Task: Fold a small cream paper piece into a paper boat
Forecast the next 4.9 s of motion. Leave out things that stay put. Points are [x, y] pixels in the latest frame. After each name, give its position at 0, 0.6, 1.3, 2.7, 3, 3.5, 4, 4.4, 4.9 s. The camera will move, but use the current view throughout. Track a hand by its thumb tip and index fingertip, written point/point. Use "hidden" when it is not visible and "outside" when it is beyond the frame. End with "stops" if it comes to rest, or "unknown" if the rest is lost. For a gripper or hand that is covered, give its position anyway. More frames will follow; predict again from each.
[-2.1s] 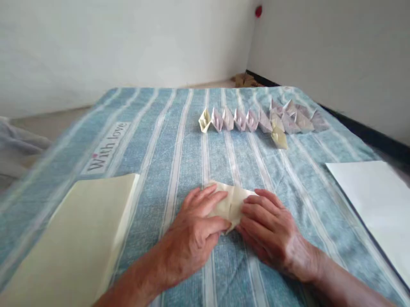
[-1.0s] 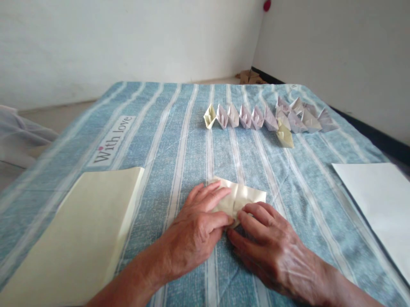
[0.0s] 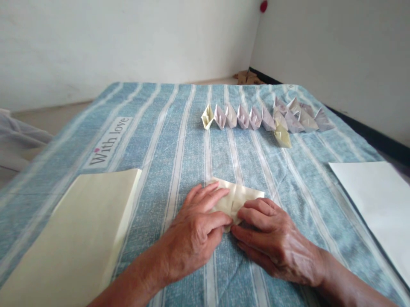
left hand: [219, 221]/[231, 229] [224, 220]/[229, 226] [220, 221]/[236, 207] [220, 223]/[234, 216] [219, 222]/[235, 214] [221, 220]/[235, 214] [219, 221]/[234, 214] [220, 219]/[234, 212] [221, 218]/[234, 218]
right hand: [240, 240]/[236, 239] [242, 243]/[239, 240] [240, 245]/[236, 237] [244, 237]/[239, 227] [257, 225]/[253, 216] [241, 257]/[232, 232] [245, 245]/[237, 225] [265, 205]/[262, 202] [243, 249]/[238, 223]

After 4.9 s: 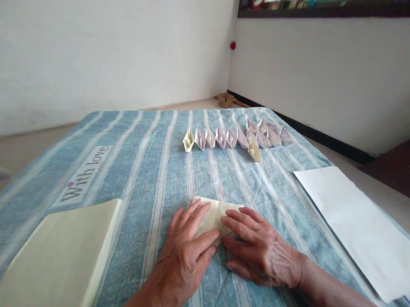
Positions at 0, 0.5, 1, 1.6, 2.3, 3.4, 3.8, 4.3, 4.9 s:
small folded cream paper: [215, 218] [214, 220] [214, 234] [209, 229] [209, 230] [211, 221] [212, 216] stops
left hand: [207, 239]/[219, 237] [201, 224]/[208, 212] [196, 212]/[200, 204] [184, 213]/[188, 210] [184, 220]/[189, 220] [203, 246]/[219, 243] [213, 235]/[220, 237] [214, 230]/[220, 233] [214, 228]/[220, 231]
right hand: [228, 267]/[222, 242] [251, 208]/[245, 210] [234, 249]/[230, 249] [238, 243]/[230, 236] [233, 249]/[226, 237] [232, 249]/[225, 236] [231, 244]/[227, 237] [231, 244]/[228, 240] [231, 232]/[233, 243]

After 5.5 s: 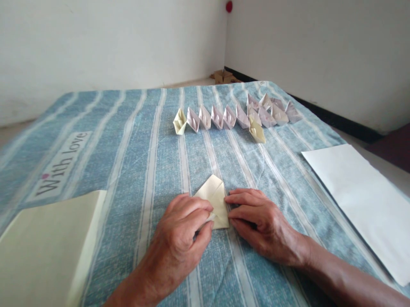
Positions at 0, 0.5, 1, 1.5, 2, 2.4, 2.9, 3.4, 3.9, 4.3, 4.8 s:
small folded cream paper: [209, 206] [209, 206] [209, 206] [209, 207] [205, 208] stops
left hand: [208, 217]/[217, 221] [209, 217]/[217, 222] [209, 216]/[219, 222] [208, 218]/[215, 222] [198, 216]/[195, 232] [194, 216]/[196, 220] [219, 251]/[224, 229] [235, 263]/[229, 233] [232, 263]/[228, 233] [231, 259]/[227, 231] [230, 260]/[228, 235]
right hand: [234, 219]/[229, 227] [241, 235]/[236, 236] [232, 253]/[227, 237] [230, 253]/[227, 241] [230, 251]/[224, 242] [230, 250]/[223, 241] [229, 250]/[230, 249] [230, 250]/[226, 247] [229, 247]/[222, 242] [238, 232]/[224, 231] [246, 200]/[237, 200]

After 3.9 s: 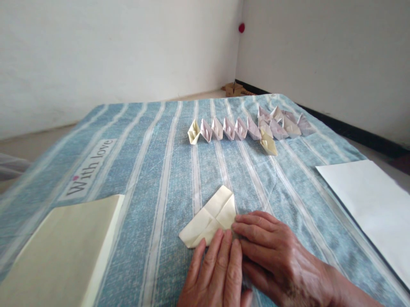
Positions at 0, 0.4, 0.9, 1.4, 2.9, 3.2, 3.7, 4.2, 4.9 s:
small folded cream paper: [212, 221] [213, 220] [214, 220] [218, 223] [221, 230] stops
left hand: [243, 281]/[239, 247] [242, 277]/[238, 245] [241, 278]/[239, 250] [239, 278]/[240, 253] [225, 279]/[237, 270] [225, 278]/[238, 273] [220, 281]/[236, 271] [222, 282]/[233, 272] [216, 291]/[230, 274]
right hand: [241, 263]/[233, 257] [250, 247]/[236, 245] [259, 213]/[249, 213] [258, 214]/[248, 215] [234, 225]/[239, 233] [234, 225]/[239, 233] [234, 225]/[240, 231] [236, 227]/[245, 230] [243, 241]/[248, 238]

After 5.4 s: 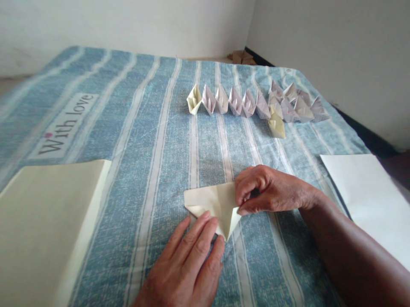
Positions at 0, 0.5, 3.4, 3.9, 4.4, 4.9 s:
right hand: [237, 215]/[243, 215] [235, 210]/[241, 211] [227, 203]/[233, 207] [229, 202]/[232, 206] [229, 201]/[232, 206] [229, 201]/[233, 203]

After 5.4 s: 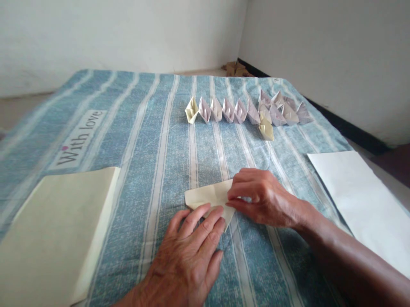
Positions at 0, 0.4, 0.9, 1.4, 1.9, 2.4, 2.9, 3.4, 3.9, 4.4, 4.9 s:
left hand: [218, 244]/[229, 224] [217, 243]/[228, 221] [220, 245]/[229, 225] [218, 244]/[229, 224] [218, 244]/[229, 222] [218, 253]/[228, 225] [218, 267]/[224, 225] [220, 260]/[228, 228] [217, 259]/[229, 230] [219, 268]/[224, 228] [222, 272]/[228, 224]
right hand: [228, 201]/[236, 210] [232, 251]/[223, 236] [243, 240]/[231, 234] [237, 246]/[225, 236] [236, 248]/[223, 233] [234, 247]/[220, 235] [231, 254]/[222, 229] [232, 244]/[228, 218] [231, 234]/[229, 211] [240, 232]/[227, 218] [233, 255]/[218, 247]

